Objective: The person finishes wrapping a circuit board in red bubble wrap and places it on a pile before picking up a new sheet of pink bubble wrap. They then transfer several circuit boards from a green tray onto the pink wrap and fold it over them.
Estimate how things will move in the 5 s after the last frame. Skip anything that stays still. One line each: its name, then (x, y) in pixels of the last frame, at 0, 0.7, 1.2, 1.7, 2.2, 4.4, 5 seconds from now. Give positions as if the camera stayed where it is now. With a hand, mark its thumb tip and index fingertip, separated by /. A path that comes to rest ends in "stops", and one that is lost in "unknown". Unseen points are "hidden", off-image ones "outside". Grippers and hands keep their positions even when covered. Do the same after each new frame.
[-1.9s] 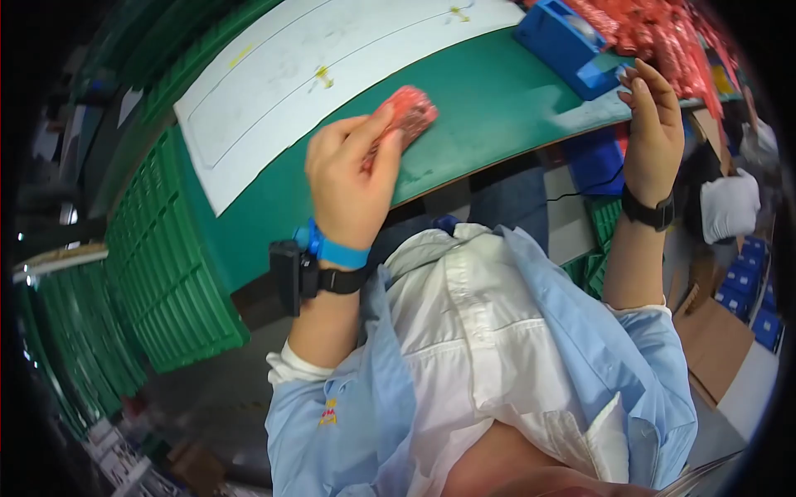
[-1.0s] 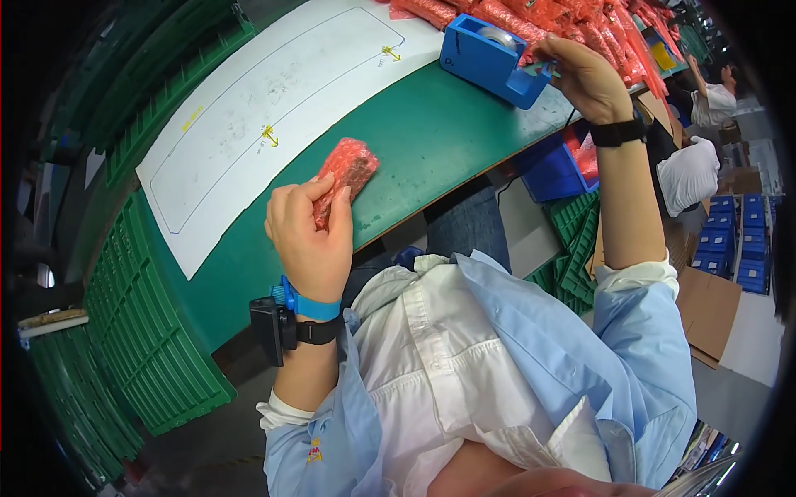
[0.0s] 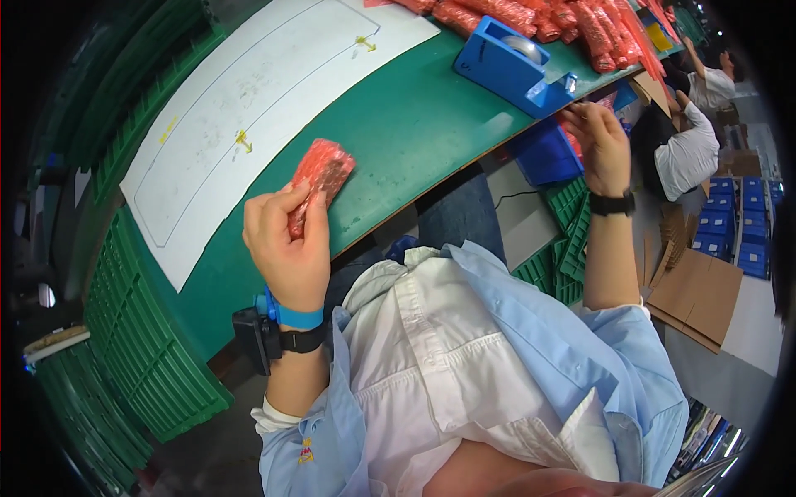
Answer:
red bubble-wrapped bundle: (317, 184) (321, 175) (325, 167) (326, 177) (315, 180) hidden hidden
piece of clear tape: (563, 109) (336, 176) (342, 162) hidden hidden hidden hidden
left hand: (316, 201)/(304, 191) (335, 201)/(325, 195) (337, 209)/(322, 180) (336, 212)/(314, 171) (321, 211)/(292, 168) (315, 222)/(309, 206) (309, 226)/(304, 208)
right hand: (589, 108)/(579, 105) (337, 183)/(336, 128) (334, 177)/(344, 123) (332, 183)/(343, 124) (350, 187)/(337, 127) outside (619, 37)/(626, 44)

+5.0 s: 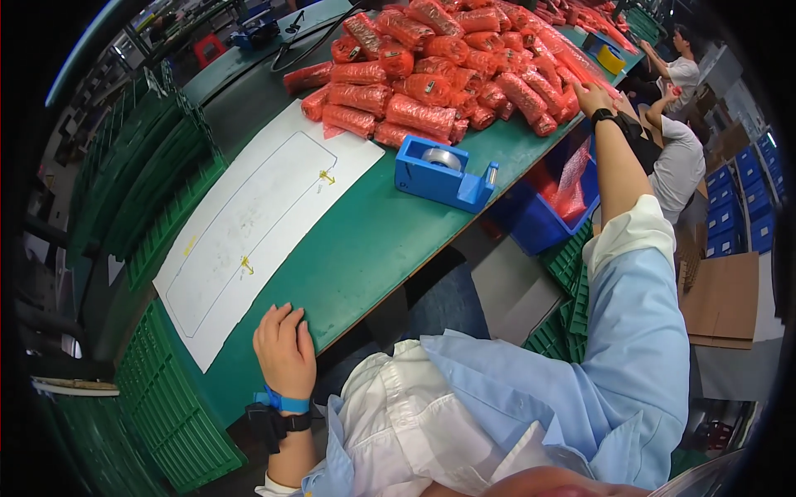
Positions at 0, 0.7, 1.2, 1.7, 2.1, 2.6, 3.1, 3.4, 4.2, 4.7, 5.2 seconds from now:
pink bubble wrap strip: hidden (574, 50) (573, 18) (152, 199) (299, 324) (302, 320) (297, 301) (287, 280) (284, 269) stops
bunch of green circuit boards: hidden hidden hidden hidden (137, 363) (137, 363) (137, 363) (137, 363) (137, 363) (137, 363) (143, 338)
left hand: (305, 327)/(300, 314) (308, 335)/(305, 317) (313, 327)/(309, 310) (256, 338)/(250, 312) (285, 323)/(241, 300) (269, 301)/(244, 276) (293, 307)/(246, 285) (311, 328)/(271, 299) (96, 441)/(90, 434) (160, 308)/(148, 312) (149, 319)/(145, 316)
right hand: (577, 83)/(588, 87) (583, 65)/(587, 64) outside (206, 319)/(172, 337) (367, 408)/(346, 409) (384, 400)/(359, 396) (318, 326)/(286, 301) (294, 261)/(269, 240) (307, 299)/(287, 265) (309, 300)/(288, 268) unknown

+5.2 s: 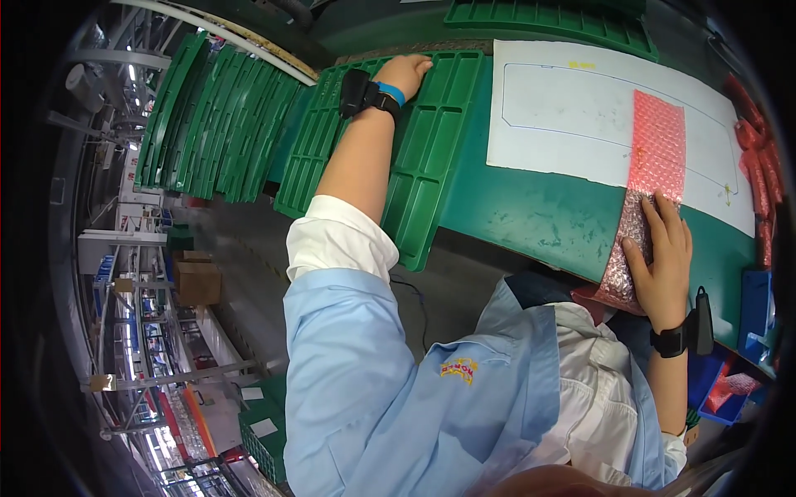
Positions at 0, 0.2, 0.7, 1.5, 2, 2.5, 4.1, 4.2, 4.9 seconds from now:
bunch of green circuit boards: (420, 67) (419, 66) (411, 62) (388, 67) (378, 66) (386, 74) (381, 73) (382, 72) (362, 79)
left hand: (426, 60)/(420, 54) (427, 62)/(421, 56) (416, 62)/(410, 55) (386, 54)/(384, 51) (389, 61)/(374, 56) (399, 76)/(384, 70) (387, 75)/(374, 64) (388, 76)/(375, 64) (373, 77)/(362, 72)

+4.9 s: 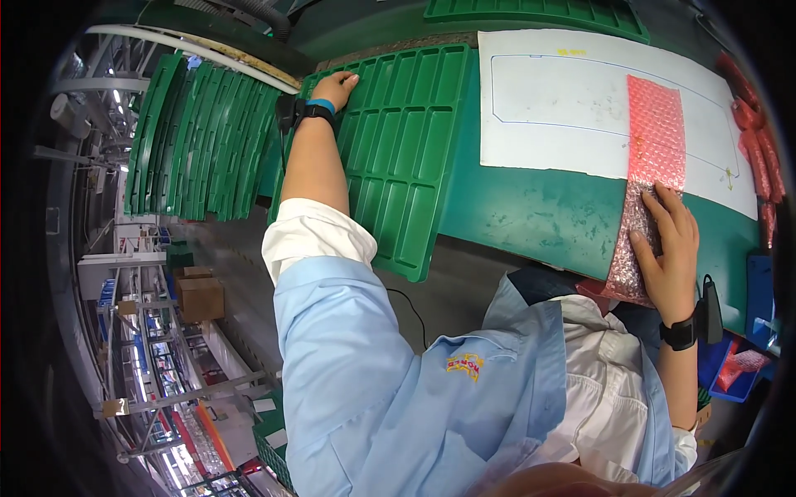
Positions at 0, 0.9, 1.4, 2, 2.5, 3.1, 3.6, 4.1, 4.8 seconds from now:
bunch of green circuit boards: (348, 82) (328, 81) (314, 84) (320, 91) (306, 89) (315, 91) (299, 83) (312, 104) (315, 99)
left hand: (360, 79)/(348, 74) (342, 77)/(334, 75) (328, 84)/(318, 81) (327, 90)/(321, 82) (313, 83)/(300, 80) (317, 99)/(317, 89) (306, 76)/(298, 75) (320, 96)/(310, 95) (316, 91)/(308, 91)

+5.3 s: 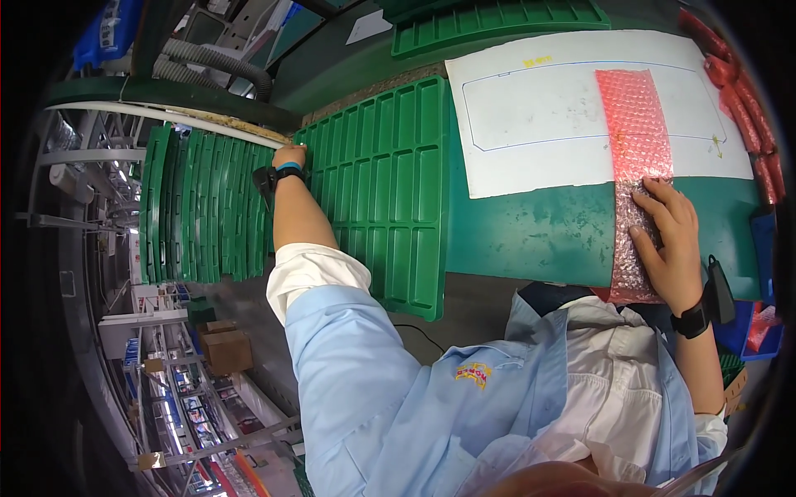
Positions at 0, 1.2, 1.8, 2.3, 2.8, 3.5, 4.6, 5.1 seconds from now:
pink bubble wrap strip: (642, 181) (646, 190) (646, 199) (643, 186) (634, 179) (618, 175) (608, 173) (607, 173)
bunch of green circuit boards: (301, 154) (524, 128) stops
left hand: (305, 144)/(298, 148) (487, 100)/(469, 78) (627, 243)/(629, 210) (628, 239)/(632, 209) (621, 250)/(624, 219) (613, 260)/(613, 226) (599, 258)/(601, 228) (605, 256)/(601, 228)
right hand: (644, 230)/(644, 197) (643, 231)/(648, 206) (652, 232)/(658, 208) unknown

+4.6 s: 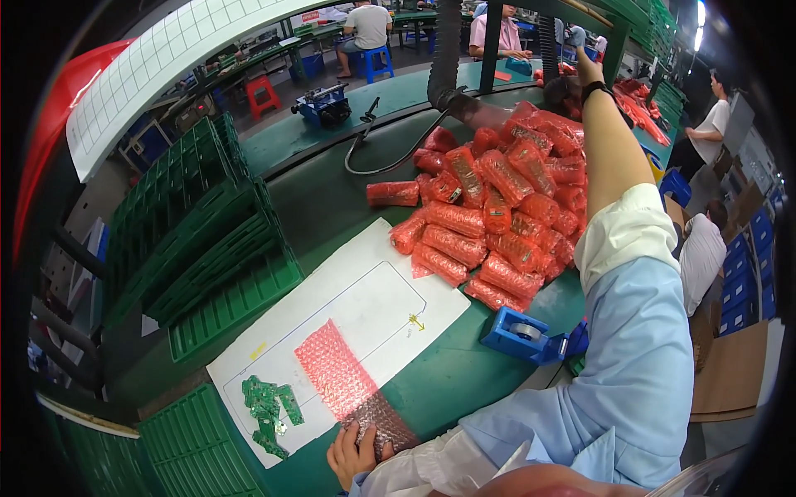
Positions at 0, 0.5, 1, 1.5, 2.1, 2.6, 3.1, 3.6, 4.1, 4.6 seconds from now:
right hand: (568, 47)/(579, 50) (587, 68)/(579, 79) (567, 76)/(567, 83) (518, 65)/(520, 74) (528, 76)/(522, 94) (538, 69)/(536, 82) (542, 70)/(542, 74) (539, 72)/(538, 76) (545, 69)/(545, 72) (550, 74)/(550, 77)

